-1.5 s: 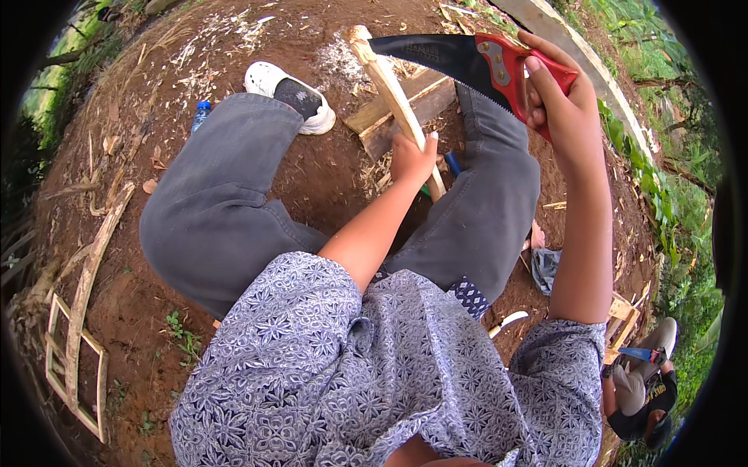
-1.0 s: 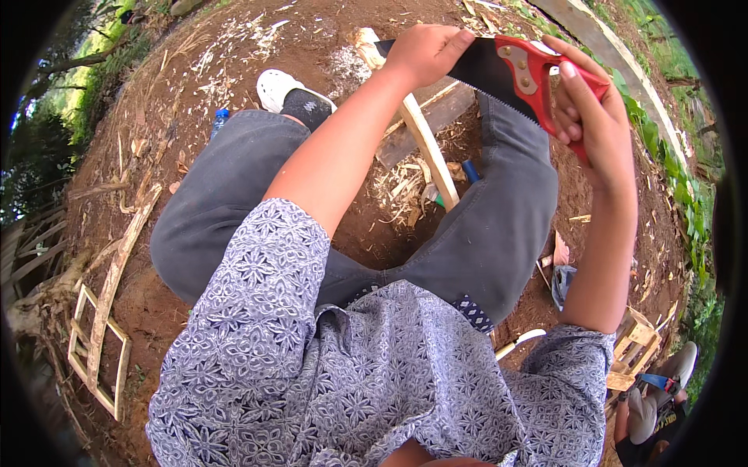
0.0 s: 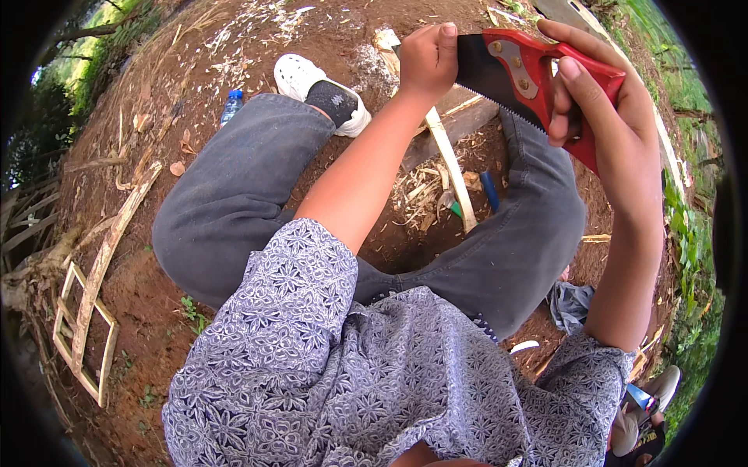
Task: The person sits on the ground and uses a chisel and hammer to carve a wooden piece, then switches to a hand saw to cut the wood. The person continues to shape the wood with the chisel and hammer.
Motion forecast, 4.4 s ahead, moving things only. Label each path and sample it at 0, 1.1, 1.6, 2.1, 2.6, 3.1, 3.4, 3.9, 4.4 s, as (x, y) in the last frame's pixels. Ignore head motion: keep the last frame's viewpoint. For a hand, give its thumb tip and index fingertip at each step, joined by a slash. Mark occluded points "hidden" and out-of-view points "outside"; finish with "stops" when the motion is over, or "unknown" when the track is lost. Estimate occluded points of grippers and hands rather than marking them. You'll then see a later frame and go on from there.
hand saw with red handle: (497, 70) (484, 92) (461, 106) (524, 102) (526, 114) (522, 123) (505, 86) (484, 96) (414, 140)
long carved wooden piece: (436, 126) (436, 126) (436, 126) (447, 122) (439, 131) (438, 135) (426, 150) (426, 150) (426, 124)
left hand: (454, 25)/(445, 51) (415, 39)/(425, 60) (359, 64)/(342, 67) (395, 38)/(396, 32) (392, 41)/(378, 39) (392, 46)/(377, 41) (440, 28)/(449, 30) (423, 36)/(435, 47) (460, 163)/(452, 159)
right hand: (568, 53)/(546, 25) (493, 106)/(492, 67) (483, 145)/(496, 116) (580, 124)/(567, 105) (592, 137)/(578, 118) (585, 152)/(572, 132) (550, 91)/(532, 63) (486, 101)/(473, 65) (406, 231)/(402, 196)

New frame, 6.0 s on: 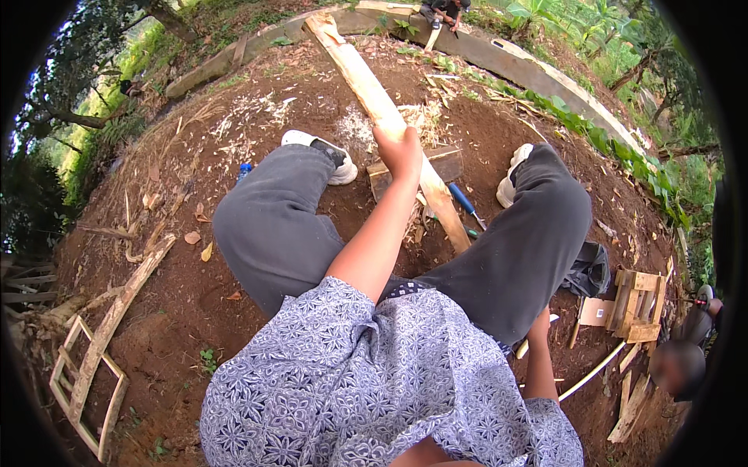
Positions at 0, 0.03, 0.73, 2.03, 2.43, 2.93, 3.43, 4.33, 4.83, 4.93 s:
long carved wooden piece: (394, 133) (393, 122) hidden outside (359, 1) (332, 99) (349, 142) (364, 159) (367, 161) (380, 163)
claw hammer with green handle: (470, 233) (470, 233) (470, 233) (470, 233) (470, 233) (470, 233) (453, 219) (452, 237) (497, 219) (513, 215)
left hand: (406, 127)/(388, 125) (408, 118)/(390, 116) outside (333, 14)/(312, 2) (334, 26)/(313, 19) (351, 115)/(334, 89) (363, 156)/(356, 139) (357, 167)/(363, 154) (376, 169)/(376, 155) (384, 173)/(385, 156)

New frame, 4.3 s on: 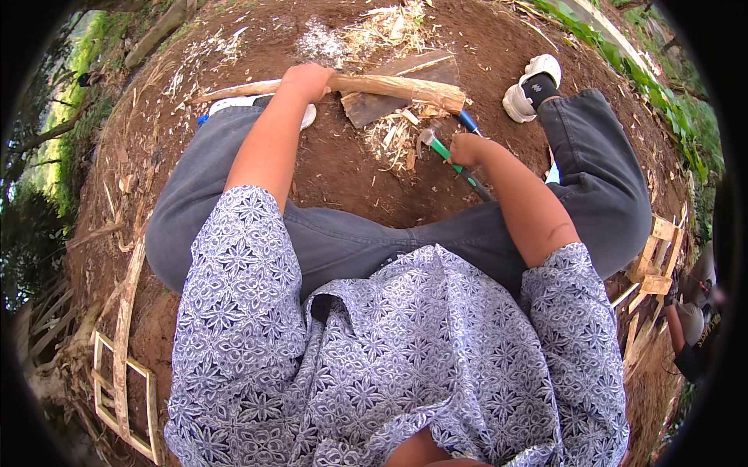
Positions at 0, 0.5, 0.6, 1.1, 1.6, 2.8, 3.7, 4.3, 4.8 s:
long carved wooden piece: (327, 84) (329, 87) (346, 87) (366, 91) (372, 64) (361, 73) (385, 80) (412, 95) (412, 95)
claw hammer with green handle: (451, 160) (504, 141) (522, 138) (603, 88) (607, 88) (578, 71) (583, 92) (580, 84) (587, 89)
chisel with blue handle: (471, 126) (471, 126) (471, 126) (471, 126) (471, 126) (471, 126) (471, 126) (474, 131) (460, 65)
left hand: (326, 90)/(331, 73) (350, 89)/(347, 72) (360, 92)/(358, 72) (377, 93)/(376, 71) (368, 97)/(382, 79) (372, 95)/(373, 96) (381, 107)/(390, 87) (459, 113)/(460, 110) (465, 69)/(460, 60)
right hand: (455, 160)/(455, 157) (504, 148)/(497, 150) (515, 135)/(506, 135) (603, 85)/(592, 66) (608, 83)/(595, 67) (578, 69)/(566, 55) (584, 82)/(574, 69) (583, 70)/(568, 54) (586, 67)/(578, 54)

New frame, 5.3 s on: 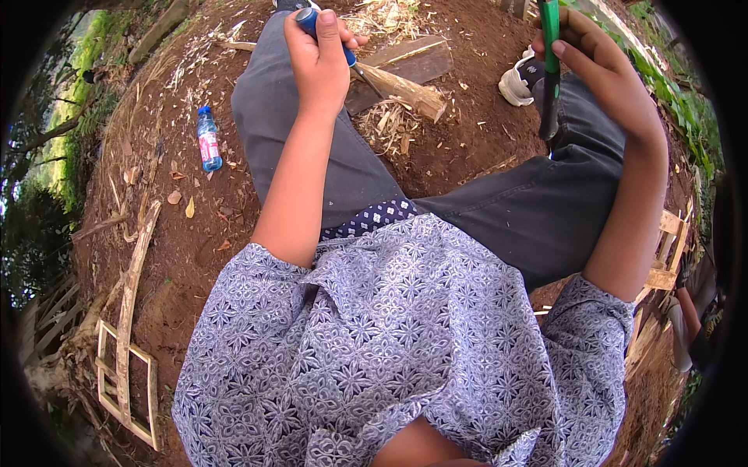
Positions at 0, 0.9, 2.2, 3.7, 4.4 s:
claw hammer with green handle: (550, 53) (540, 59) (535, 59) outside outside
chisel with blue handle: (346, 54) (371, 43) (377, 47) (408, 29) (399, 34)
left hand: (326, 15)/(327, 16) (369, 13)/(359, 5) (378, 12)/(370, 8) (426, 18)/(412, 18) (421, 22)/(407, 21)
right hand: (554, 44)/(538, 26) (544, 56)/(538, 50) (538, 53)/(530, 46) outside outside

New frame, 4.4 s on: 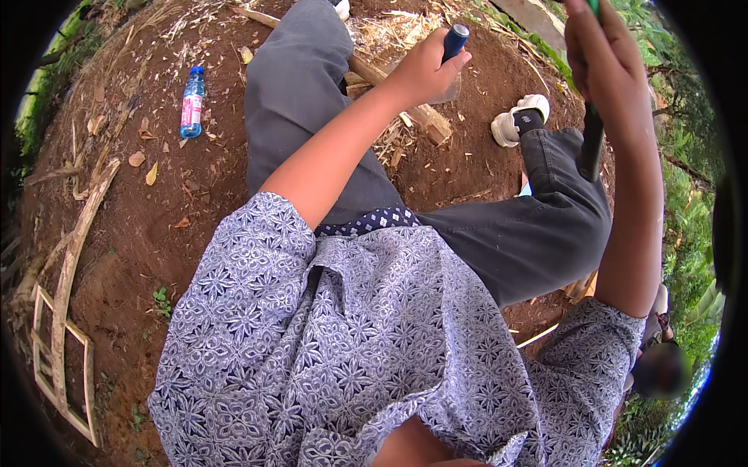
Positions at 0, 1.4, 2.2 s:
claw hammer with green handle: (594, 64) (582, 77) (535, 40)
right hand: (543, 27)/(543, 32) (539, 5)/(538, 26) (529, 36)/(531, 62)

